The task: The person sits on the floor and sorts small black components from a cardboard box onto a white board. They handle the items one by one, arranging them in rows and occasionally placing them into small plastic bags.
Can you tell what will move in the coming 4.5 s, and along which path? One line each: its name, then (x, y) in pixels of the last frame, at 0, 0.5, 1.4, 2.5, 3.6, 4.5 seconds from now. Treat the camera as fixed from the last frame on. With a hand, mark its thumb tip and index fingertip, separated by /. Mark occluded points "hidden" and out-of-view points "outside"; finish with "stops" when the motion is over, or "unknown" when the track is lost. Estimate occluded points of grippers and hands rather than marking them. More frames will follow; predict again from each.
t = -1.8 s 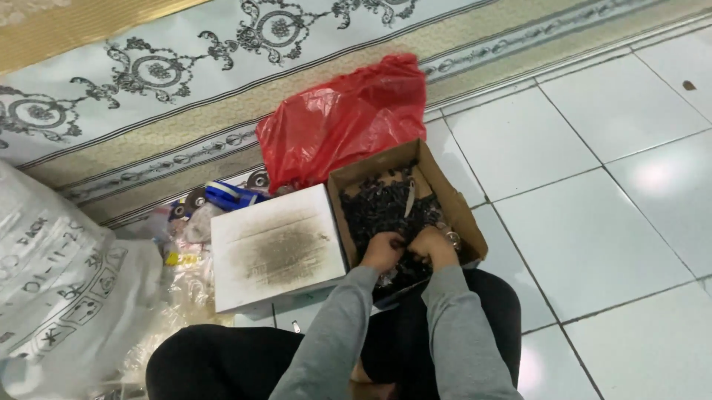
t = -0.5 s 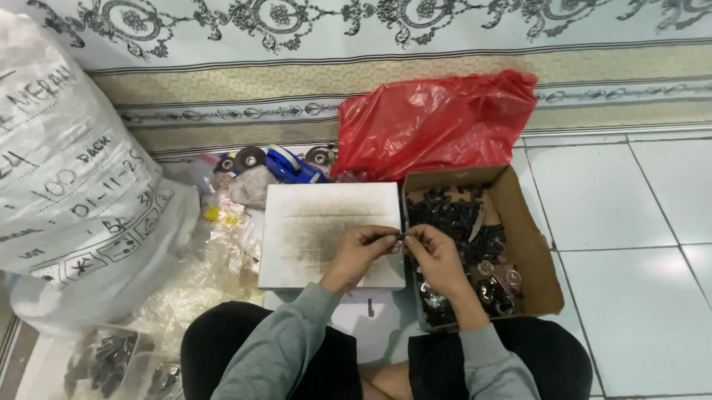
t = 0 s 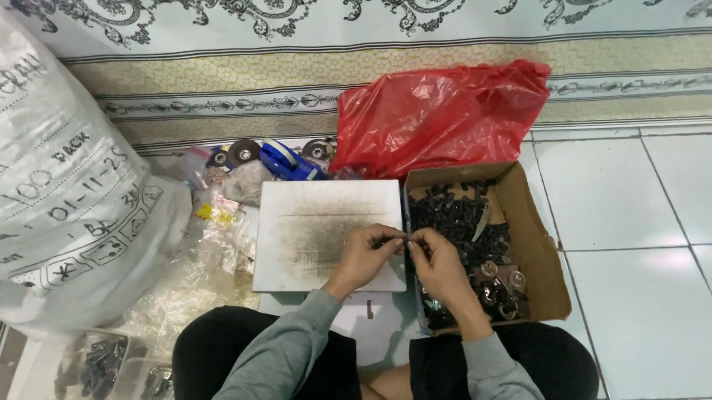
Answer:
small black component: (406, 237) (395, 223) (381, 199) (378, 206) (382, 206) (384, 208)
left hand: (401, 241)/(406, 235) (390, 229)/(390, 214) (371, 229)/(368, 205) (370, 218)/(370, 202) (377, 213)/(376, 205) (449, 266)/(448, 270)
right hand: (412, 243)/(408, 243) (398, 228)/(398, 222) (383, 206)/(377, 195) (381, 207)/(378, 202) (393, 207)/(386, 196) (471, 300)/(478, 289)

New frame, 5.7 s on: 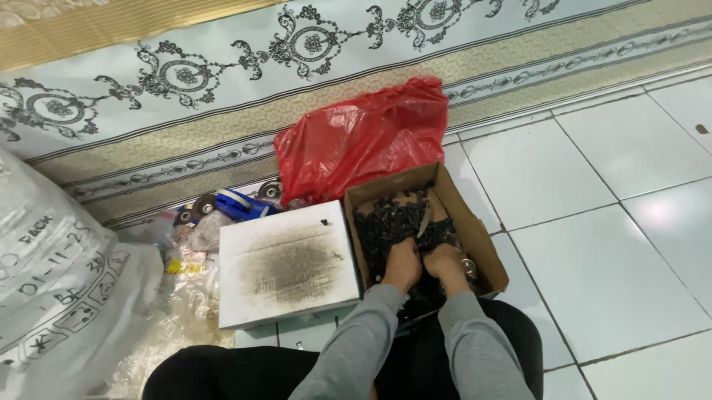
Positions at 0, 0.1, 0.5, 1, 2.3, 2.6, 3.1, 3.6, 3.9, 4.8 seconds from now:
small black component: hidden hidden hidden (307, 272) (315, 224) stops
left hand: (416, 256)/(417, 254) (416, 260)/(417, 256) (378, 255)/(382, 249) (296, 276)/(303, 265) (294, 268)/(301, 257) (294, 269)/(301, 258) (296, 269)/(302, 259) (359, 282)/(364, 274) (415, 262)/(419, 258) (424, 256)/(433, 250)
right hand: (427, 255)/(436, 260) (431, 259)/(433, 264) (400, 246)/(399, 249) (316, 269)/(311, 270) (316, 226)/(317, 222) (319, 229)/(320, 224) (322, 232)/(320, 221) (418, 270)/(424, 264) (432, 274)/(435, 271) (445, 255)/(445, 260)

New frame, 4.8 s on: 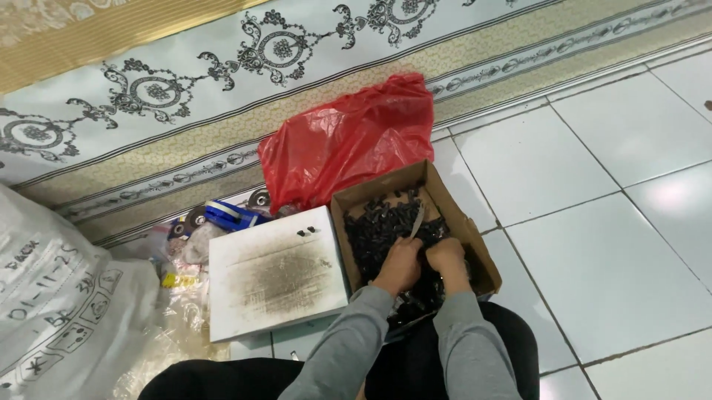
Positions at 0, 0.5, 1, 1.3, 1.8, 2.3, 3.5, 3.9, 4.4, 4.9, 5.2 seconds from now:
small black component: hidden hidden (316, 271) (271, 280) (269, 281) (273, 283) (301, 239) (291, 242) (295, 241) stops
left hand: (411, 256)/(421, 249) (406, 257)/(408, 259) (315, 278)/(317, 264) (266, 286)/(268, 271) (257, 287)/(258, 276) (259, 287)/(261, 278) (284, 273)/(280, 249) (286, 273)/(281, 248) (290, 271)/(287, 246) (297, 269)/(291, 245) (286, 269)/(272, 244)
right hand: (434, 253)/(435, 258) (429, 250)/(430, 249) (345, 262)/(344, 261) (292, 274)/(293, 272) (277, 281)/(278, 280) (280, 283)/(282, 282) (303, 240)/(302, 237) (307, 241)/(305, 237) (307, 243)/(304, 237) (310, 244)/(305, 235) (303, 246)/(298, 236)

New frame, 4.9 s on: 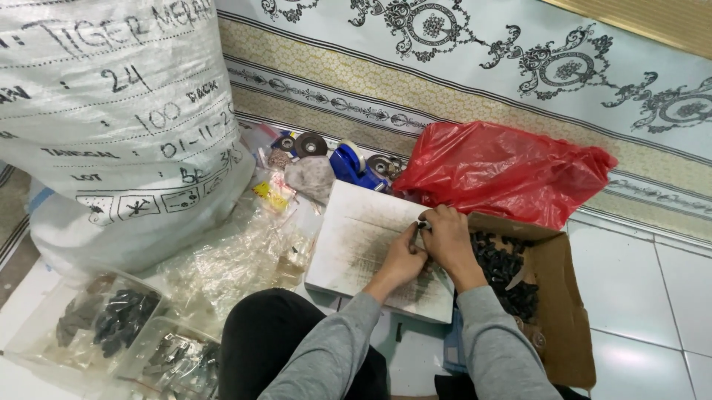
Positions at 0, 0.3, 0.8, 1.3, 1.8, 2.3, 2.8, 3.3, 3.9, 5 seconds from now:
small black component: hidden hidden hidden hidden hidden hidden hidden hidden (439, 265) (412, 245)
left hand: (426, 255)/(419, 226) (430, 252)/(415, 218) (487, 300)/(490, 295) (491, 285)/(492, 288) (501, 285)/(501, 283) (500, 297)/(501, 293) (497, 290)/(495, 288) (496, 295)/(497, 295) (441, 268)/(443, 259) (408, 246)/(412, 239)
right hand: (423, 233)/(423, 222) (433, 235)/(434, 223) (510, 298)/(510, 287) (508, 303)/(503, 288) (510, 297)/(502, 294) (495, 304)/(488, 305) (497, 298)/(493, 293) (514, 313)/(507, 304) (464, 276)/(459, 272) (415, 253)/(414, 250)

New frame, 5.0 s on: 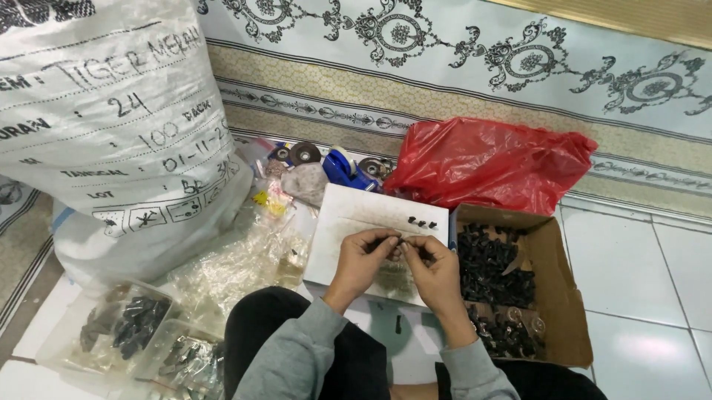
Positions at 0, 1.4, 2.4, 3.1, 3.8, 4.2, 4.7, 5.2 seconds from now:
small black component: (400, 239) (401, 219) stops
small black component: hidden hidden hidden hidden hidden hidden (438, 268) (411, 252)
left hand: (396, 240)/(400, 234) (397, 242)/(394, 219) (483, 284)/(484, 287) (476, 285)/(477, 286) (481, 287)/(481, 294) (487, 290)/(490, 292) (437, 269)/(441, 261) (405, 251)/(411, 246)
right hand: (402, 246)/(401, 243) (410, 224)/(410, 218) (495, 297)/(492, 290) (498, 296)/(491, 287) (489, 293)/(483, 289) (494, 295)/(488, 291) (465, 277)/(459, 273) (420, 254)/(416, 253)

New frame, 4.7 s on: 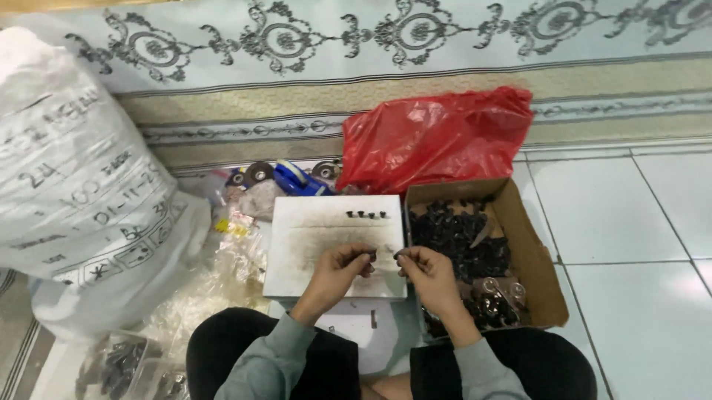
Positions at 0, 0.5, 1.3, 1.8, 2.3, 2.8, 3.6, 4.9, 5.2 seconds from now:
small black component: (372, 256) (331, 247) (333, 252) (340, 219) stops
left hand: (370, 257)/(375, 248) (325, 247)/(332, 241) (328, 249)/(334, 243) (317, 249)/(319, 230) (321, 249)/(319, 228) (327, 247)/(324, 229) (445, 271)/(444, 270) (456, 270)/(459, 267) (446, 272)/(447, 261)
right hand: (403, 258)/(399, 255) (340, 246)/(338, 247) (337, 252)/(336, 249) (344, 221)/(344, 216) (348, 221)/(348, 217) (359, 216)/(359, 206) (470, 284)/(469, 275) (474, 275)/(467, 274) (470, 262)/(467, 263)

